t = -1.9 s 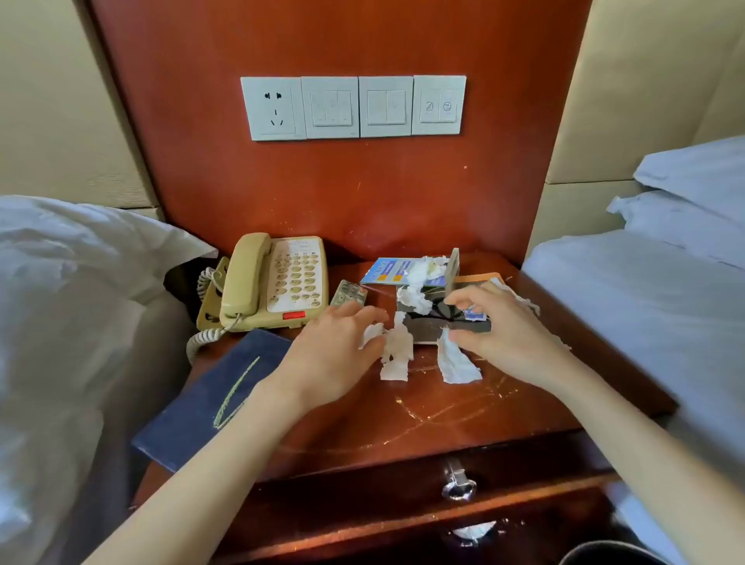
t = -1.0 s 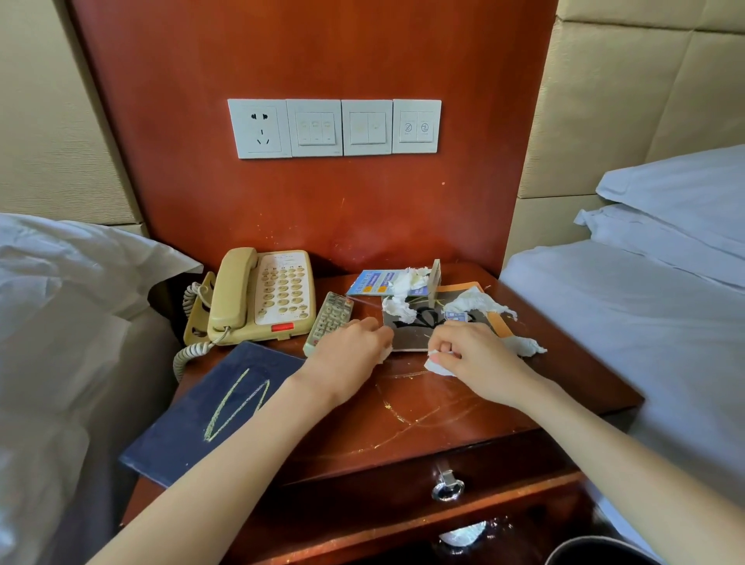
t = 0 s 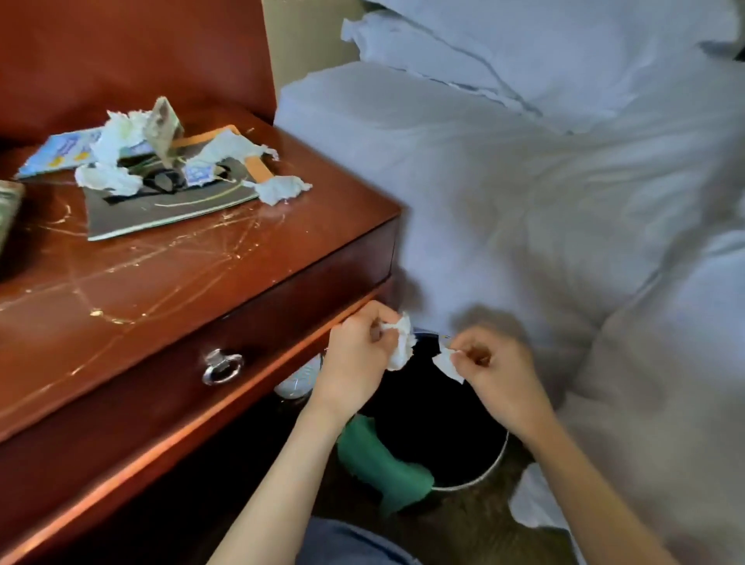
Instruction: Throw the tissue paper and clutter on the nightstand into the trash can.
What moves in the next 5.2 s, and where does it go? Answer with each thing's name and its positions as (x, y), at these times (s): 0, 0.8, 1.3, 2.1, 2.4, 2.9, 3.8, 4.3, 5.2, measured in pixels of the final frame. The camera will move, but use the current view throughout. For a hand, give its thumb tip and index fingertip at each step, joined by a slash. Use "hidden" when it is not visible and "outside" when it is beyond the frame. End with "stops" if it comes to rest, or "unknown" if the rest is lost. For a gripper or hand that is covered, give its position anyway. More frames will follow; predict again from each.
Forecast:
torn white tissue: (400, 341) (400, 442) stops
small white tissue: (448, 362) (434, 433) (434, 433) (434, 433) (434, 433) (434, 433) (434, 433) (434, 433) hidden
large crumpled white tissue: (121, 133) (121, 133) (121, 133) (121, 133) (90, 139) (22, 110) (253, 121) (409, 307) (423, 449)
crumpled white tissue: (108, 178) (108, 178) hidden hidden (130, 187) (84, 152) (97, 160) stops
white tissue scraps: (231, 148) (231, 148) (231, 148) (231, 148) (206, 142) (212, 151) (378, 185) (466, 335) (443, 441)
left hand: (391, 337)/(399, 335) (335, 241)/(346, 240) (161, 126)/(162, 139) (112, 179)/(123, 189) (132, 189)/(122, 192) (19, 97)/(39, 113) (273, 104)/(277, 108) (417, 301)/(425, 304) (316, 234)/(330, 243)
right hand: (453, 360)/(448, 357) (409, 257)/(403, 245) (266, 118)/(247, 112) (254, 175)/(253, 174) (225, 133)/(220, 132) (232, 158)/(233, 157) (370, 189)/(370, 194) (454, 332)/(465, 343) (399, 270)/(398, 258)

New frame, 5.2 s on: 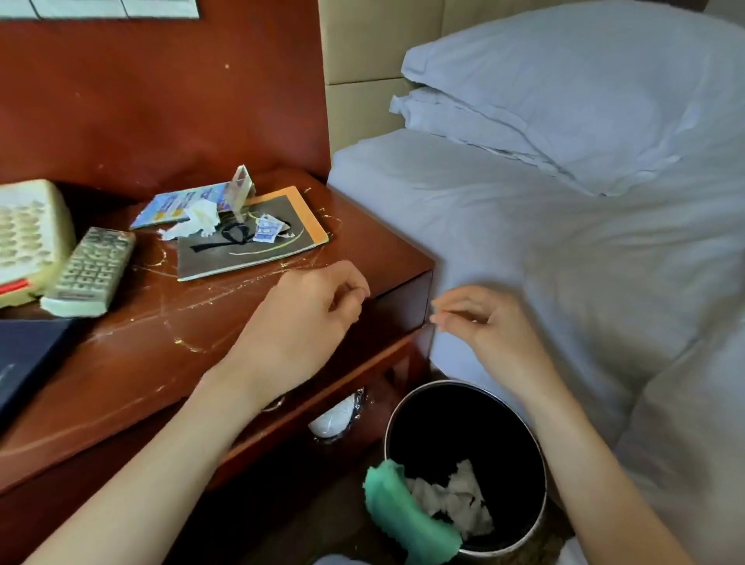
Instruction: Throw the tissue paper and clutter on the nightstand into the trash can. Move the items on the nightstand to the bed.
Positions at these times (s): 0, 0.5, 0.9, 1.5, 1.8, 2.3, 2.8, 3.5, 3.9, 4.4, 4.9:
crumpled white tissue: (194, 219) (194, 218) (194, 218) (193, 217) (164, 185) (266, 228) (422, 384) (458, 480) (458, 480) hidden hidden
small blue and white packet: (269, 228) (269, 228) (269, 228) (271, 228) (275, 184) (375, 227) (481, 375) hidden hidden hidden hidden
left hand: (360, 289)/(371, 296) (201, 204)/(214, 202) (211, 228)/(210, 198) (180, 216)/(191, 220) (167, 179)/(166, 182) (262, 237)/(268, 230) (412, 380)/(422, 379) (399, 395)/(413, 386) (322, 325)/(341, 321) (137, 276)/(146, 263) outside
right hand: (432, 322)/(431, 311) (290, 207)/(280, 206) (257, 223)/(255, 196) (262, 228)/(254, 219) (272, 185)/(253, 174) (372, 226)/(372, 201) (472, 370)/(473, 357) (466, 407)/(462, 400) (396, 324)/(389, 317) (247, 242)/(228, 238) (100, 280)/(62, 262)

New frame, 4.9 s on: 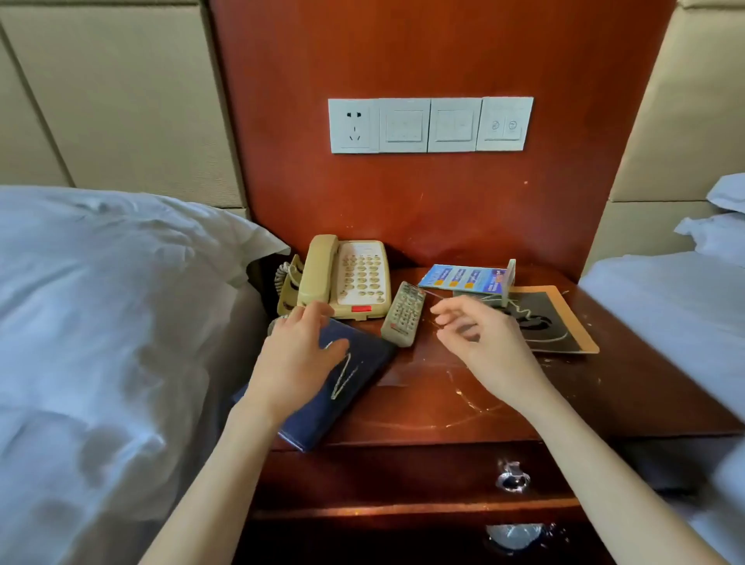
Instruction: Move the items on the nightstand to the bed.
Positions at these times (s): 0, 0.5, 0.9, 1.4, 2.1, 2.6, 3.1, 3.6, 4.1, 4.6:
dark blue folder: (332, 379) (332, 379) (323, 380) (348, 343) (527, 301) (740, 284) outside outside outside outside
left hand: (343, 339)/(332, 310) (287, 357)/(263, 349) (275, 343)/(272, 369) (314, 285)/(308, 316) (507, 238)/(502, 257) (592, 246)/(595, 246) (665, 278)/(676, 278) (656, 293)/(672, 301) (597, 276)/(613, 281) (466, 299)/(470, 304)
right hand: (438, 330)/(429, 313) (355, 382)/(355, 327) (349, 389)/(357, 330) (400, 312)/(397, 285) (592, 278)/(584, 282) outside outside outside outside (596, 324)/(588, 302)

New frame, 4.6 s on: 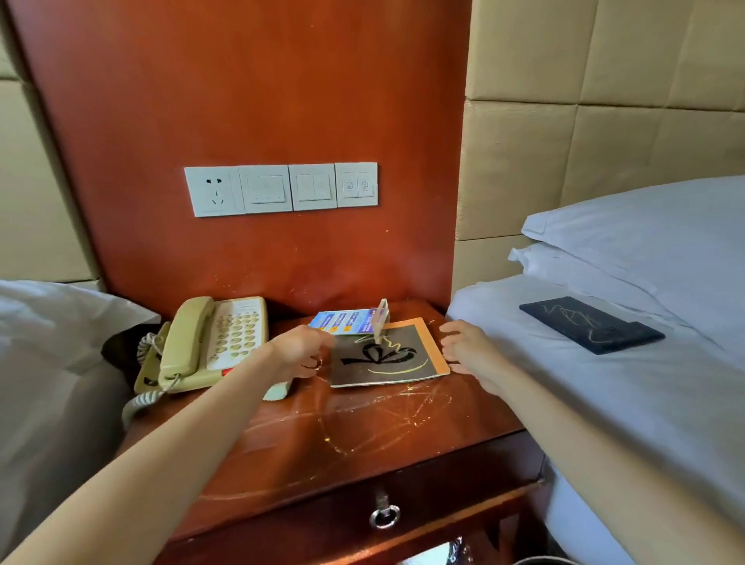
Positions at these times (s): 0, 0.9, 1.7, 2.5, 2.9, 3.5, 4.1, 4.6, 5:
grey and orange booklet: (387, 354) (378, 335) (380, 249) (485, 242) (570, 273) (583, 321) stops
left hand: (334, 344)/(338, 348) (323, 323)/(328, 327) (312, 257)/(314, 233) (417, 266)/(434, 252) (511, 275)/(516, 259) (519, 324)/(535, 328) (434, 294)/(454, 301) (292, 326)/(301, 324) (280, 383)/(255, 361)
right hand: (446, 348)/(439, 329) (436, 325)/(434, 325) (440, 298)/(429, 290) (552, 284)/(534, 288) (646, 303)/(618, 297) (668, 319)/(652, 319) (560, 295)/(545, 289) (394, 314)/(382, 305) (313, 332)/(301, 311)

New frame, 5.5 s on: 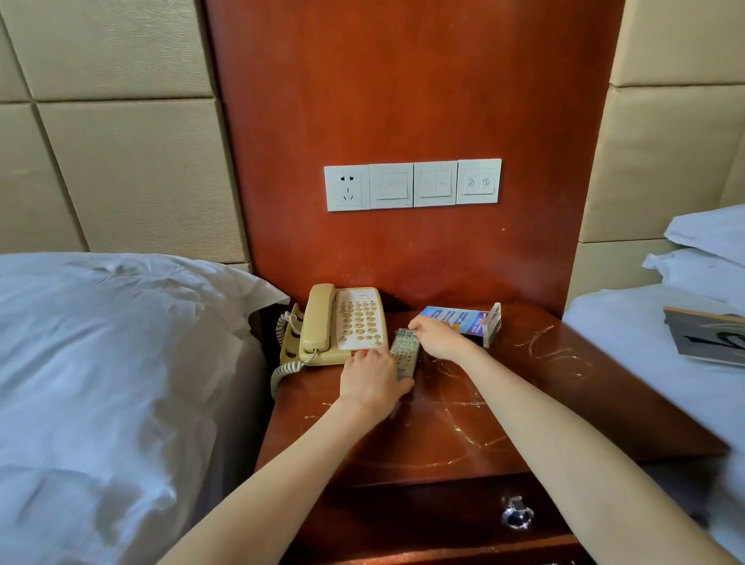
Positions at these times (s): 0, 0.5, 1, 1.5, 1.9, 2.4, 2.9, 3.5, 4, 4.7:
grey remote control: (403, 354) (437, 312) (587, 292) outside outside outside stops
acrylic stand with blue card: (460, 320) (460, 320) (460, 320) (460, 320) (460, 320) (460, 320) (460, 320) (460, 320) (451, 319) (471, 295)
left hand: (410, 373)/(381, 353) (424, 322)/(411, 299) (533, 272)/(543, 290) (660, 300)/(672, 319) (683, 314)/(673, 330) (650, 312)/(662, 324) (524, 299)/(543, 311) (432, 323)/(436, 327) (403, 323)/(410, 325) (432, 313)/(438, 318)
right hand: (421, 329)/(409, 327) (478, 294)/(461, 294) (636, 291)/(633, 274) outside outside outside (691, 311)/(675, 304) (529, 325)/(519, 309) (477, 319)/(489, 306) (520, 303)/(533, 291)

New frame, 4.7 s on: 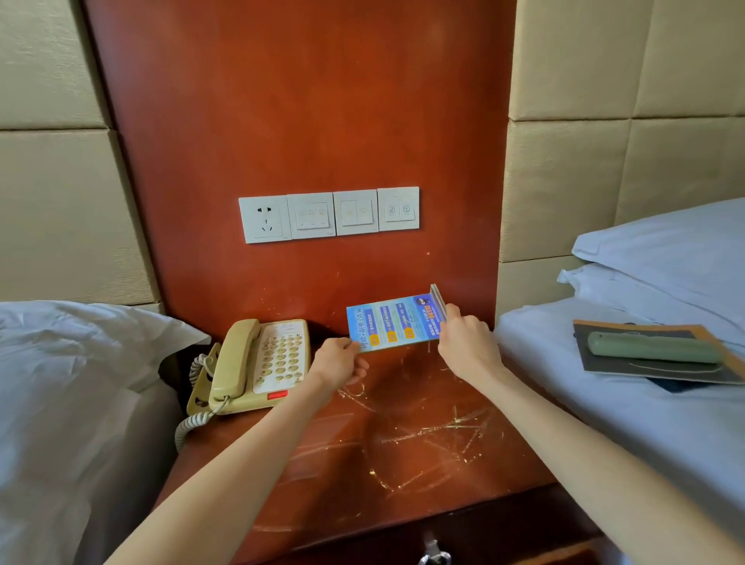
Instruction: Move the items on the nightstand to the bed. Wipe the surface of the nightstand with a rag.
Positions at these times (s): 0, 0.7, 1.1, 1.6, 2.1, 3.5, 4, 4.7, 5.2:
acrylic stand with blue card: (395, 322) (582, 304) (643, 327) (642, 337) (657, 335) stops
left hand: (352, 345)/(361, 349) (527, 318)/(531, 318) (582, 332)/(586, 342) (567, 332)/(561, 340) (484, 341)/(490, 354) outside outside outside (452, 466)/(457, 488)
right hand: (438, 328)/(450, 315) (670, 307)/(678, 312) outside (732, 323)/(737, 326) (569, 335)/(556, 345) outside outside outside (539, 466)/(550, 481)

